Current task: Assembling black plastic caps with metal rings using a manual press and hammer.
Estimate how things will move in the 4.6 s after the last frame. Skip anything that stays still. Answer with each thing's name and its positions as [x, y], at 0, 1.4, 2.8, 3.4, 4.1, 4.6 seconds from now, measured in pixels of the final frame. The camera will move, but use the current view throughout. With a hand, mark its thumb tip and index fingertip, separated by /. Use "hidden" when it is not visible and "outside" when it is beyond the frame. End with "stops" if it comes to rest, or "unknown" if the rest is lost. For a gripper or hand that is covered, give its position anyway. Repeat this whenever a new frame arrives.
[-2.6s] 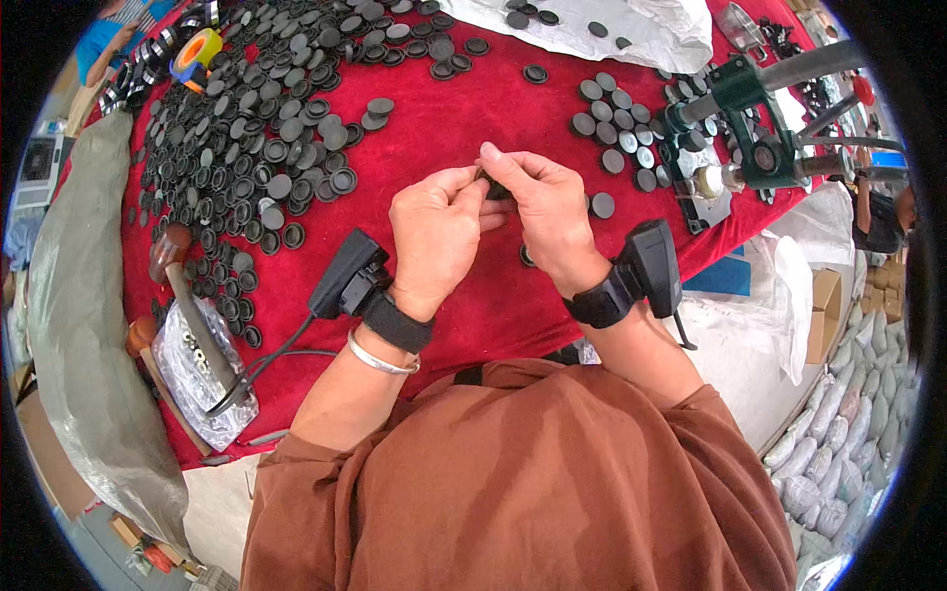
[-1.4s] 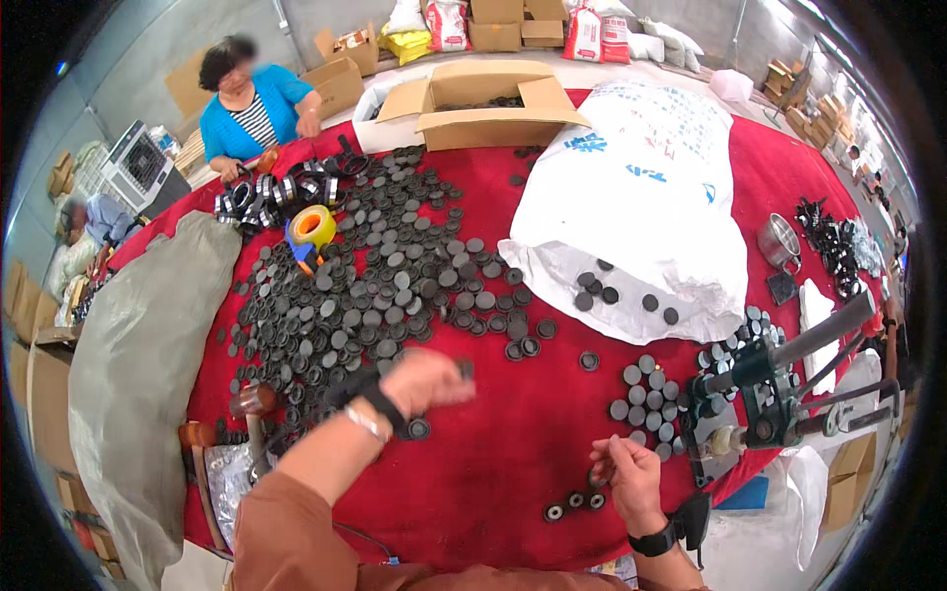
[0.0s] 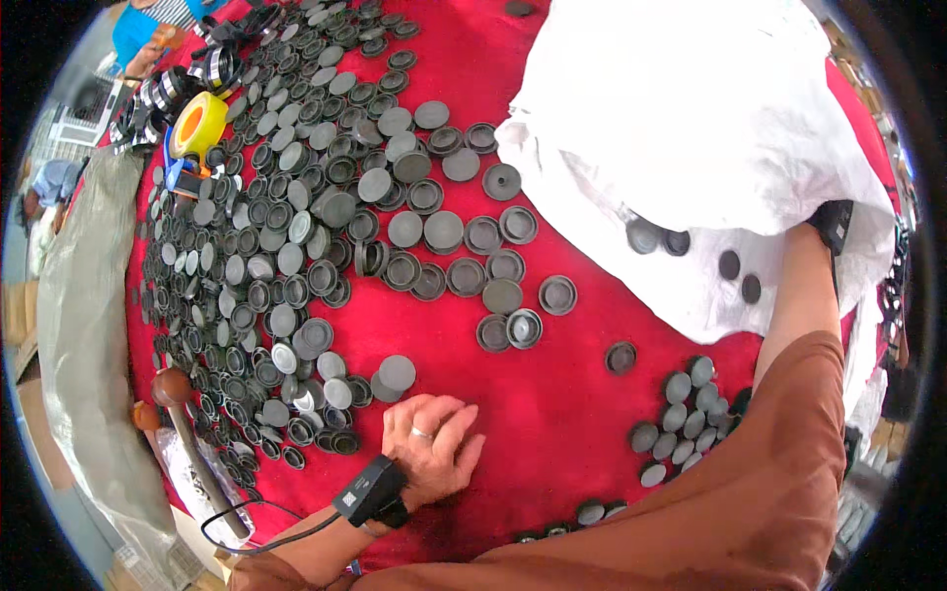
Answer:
black plastic cap: hidden hidden [576, 376] [548, 416] hidden hidden
left hand: [473, 438]/[473, 411] [451, 463]/[448, 430] [431, 455]/[418, 438] [429, 454]/[416, 436] [425, 451]/[412, 435] [421, 449]/[408, 431]
right hand: [756, 134]/[767, 133] [462, 428]/[467, 344] [567, 372]/[591, 357] [577, 421]/[543, 412] [545, 412]/[556, 388] [610, 452]/[622, 434]

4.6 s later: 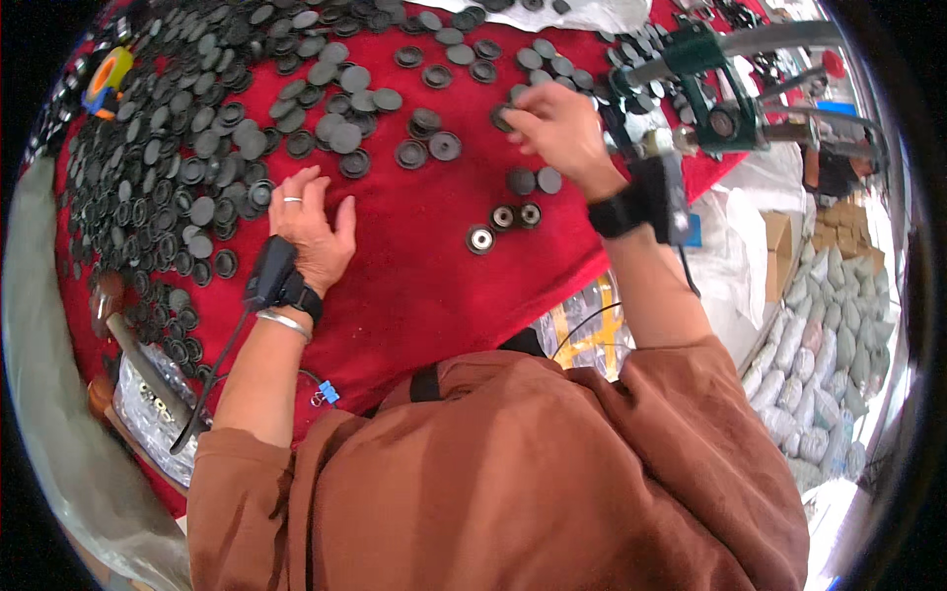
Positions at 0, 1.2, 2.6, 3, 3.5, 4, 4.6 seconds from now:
black plastic cap: [505, 117] [530, 210] hidden hidden hidden hidden hidden
black plastic cap: [444, 146] [444, 146] [471, 144] [506, 218] [501, 213] hidden hidden
black plastic cap: [426, 120] [426, 120] [426, 120] [426, 120] [426, 120] [426, 120] [406, 112]
right hand: [504, 118]/[510, 111] [530, 245]/[529, 213] [450, 152]/[469, 139] [518, 220]/[517, 204] [509, 241]/[499, 209] [482, 145]/[491, 130] [420, 114]/[402, 103]

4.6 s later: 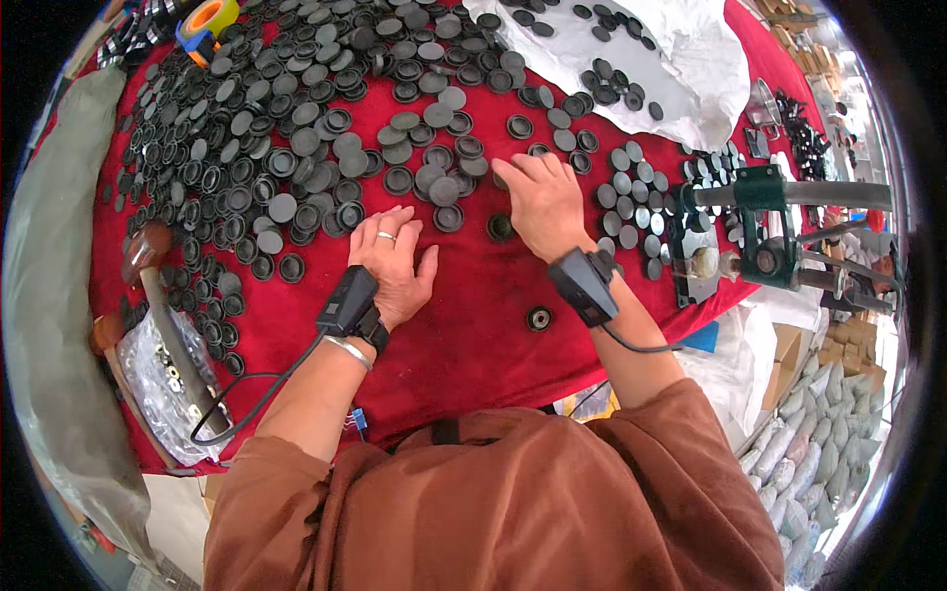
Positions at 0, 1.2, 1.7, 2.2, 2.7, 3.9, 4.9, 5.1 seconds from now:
black plastic cap: [502, 179] [485, 147] hidden hidden hidden hidden hidden hidden
black plastic cap: hidden [455, 178] [455, 178] [443, 163] hidden hidden hidden hidden
black plastic cap: hidden hidden hidden [416, 183] [416, 183] [539, 315] hidden hidden
black plastic cap: hidden hidden hidden hidden hidden hidden [461, 163] [447, 230]
right hand: [512, 184]/[500, 169] [487, 167]/[495, 158] [484, 164]/[499, 163] [454, 160]/[455, 159] [430, 171]/[445, 164] [533, 352]/[540, 314] [447, 171]/[462, 155] [434, 238]/[433, 213]

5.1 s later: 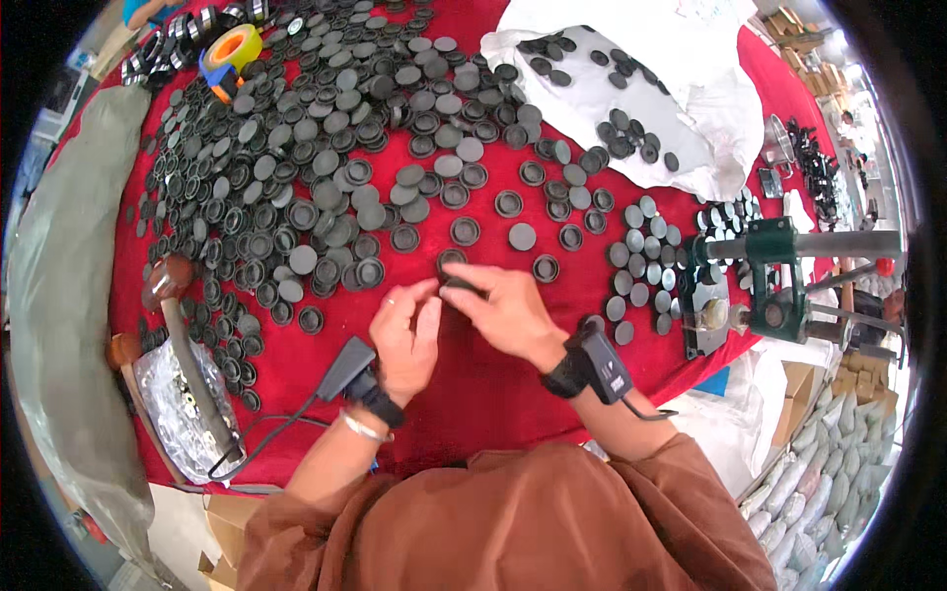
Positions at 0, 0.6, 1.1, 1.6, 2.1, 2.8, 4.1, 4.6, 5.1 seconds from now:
black plastic cap: [460, 285] [475, 290] [519, 226] hidden hidden hidden hidden hidden hidden
left hand: [435, 303]/[434, 286] [456, 285]/[467, 288] [494, 304]/[466, 244] [506, 215]/[481, 152] [542, 243]/[554, 196] [630, 341]/[643, 276] unknown
right hand: [448, 293]/[448, 268] [478, 262]/[466, 295] [527, 193]/[508, 218] [541, 193]/[567, 170] [660, 355]/[662, 348] [643, 337]/[667, 316] [632, 334]/[661, 306] [750, 314]/[750, 303] [725, 265]/[723, 248]

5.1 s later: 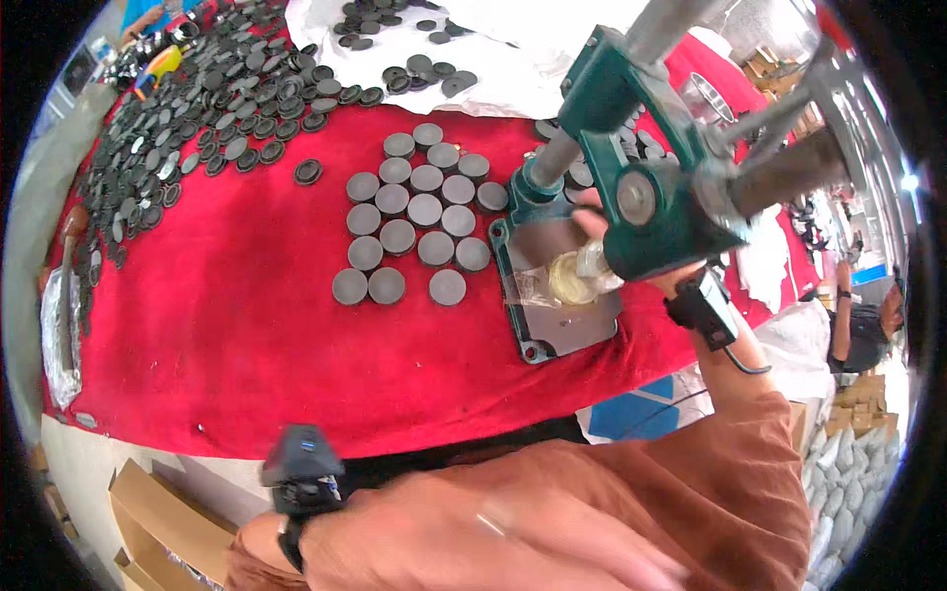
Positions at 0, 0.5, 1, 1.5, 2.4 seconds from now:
left hand: [497, 585]/[602, 574] outside outside/[802, 546] [792, 535]/[807, 505] [766, 568]/[785, 530]
right hand: [599, 217]/[592, 194] [661, 294]/[665, 279] [648, 300]/[654, 289] [637, 312]/[646, 289] [653, 304]/[657, 290]

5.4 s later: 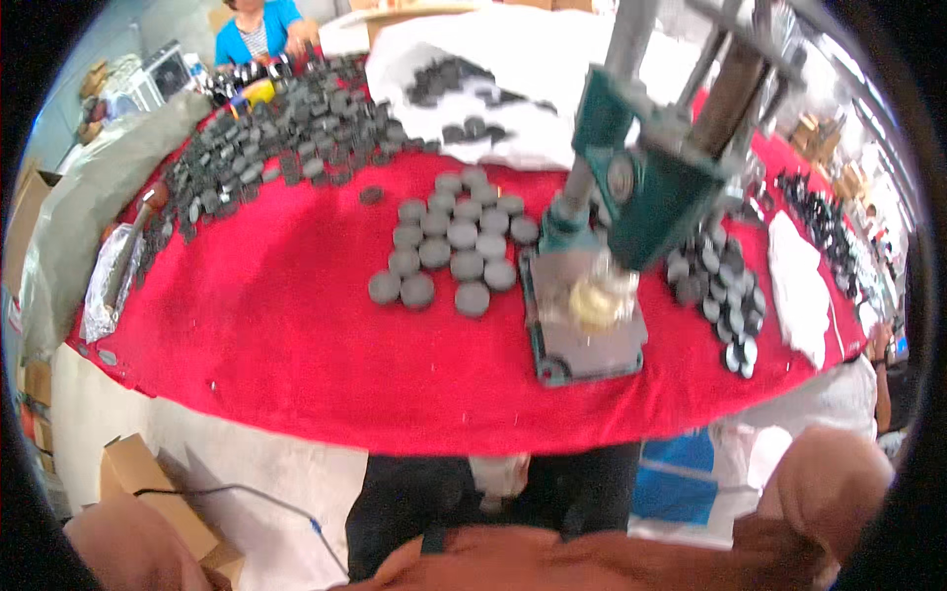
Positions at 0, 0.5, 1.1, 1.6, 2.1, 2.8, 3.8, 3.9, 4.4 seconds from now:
press lever with red knob: [769, 103] [769, 103] [769, 103] [769, 103] [769, 103] [730, 113] [732, 312] [769, 280] [764, 170]
assembled black cap: [472, 298] [472, 298] [472, 298] [472, 298] [518, 322] [600, 317] hidden hidden hidden
assembled black cap: [500, 273] [500, 273] [500, 273] [500, 273] [500, 273] [500, 273] [524, 271] [520, 273] [591, 318]

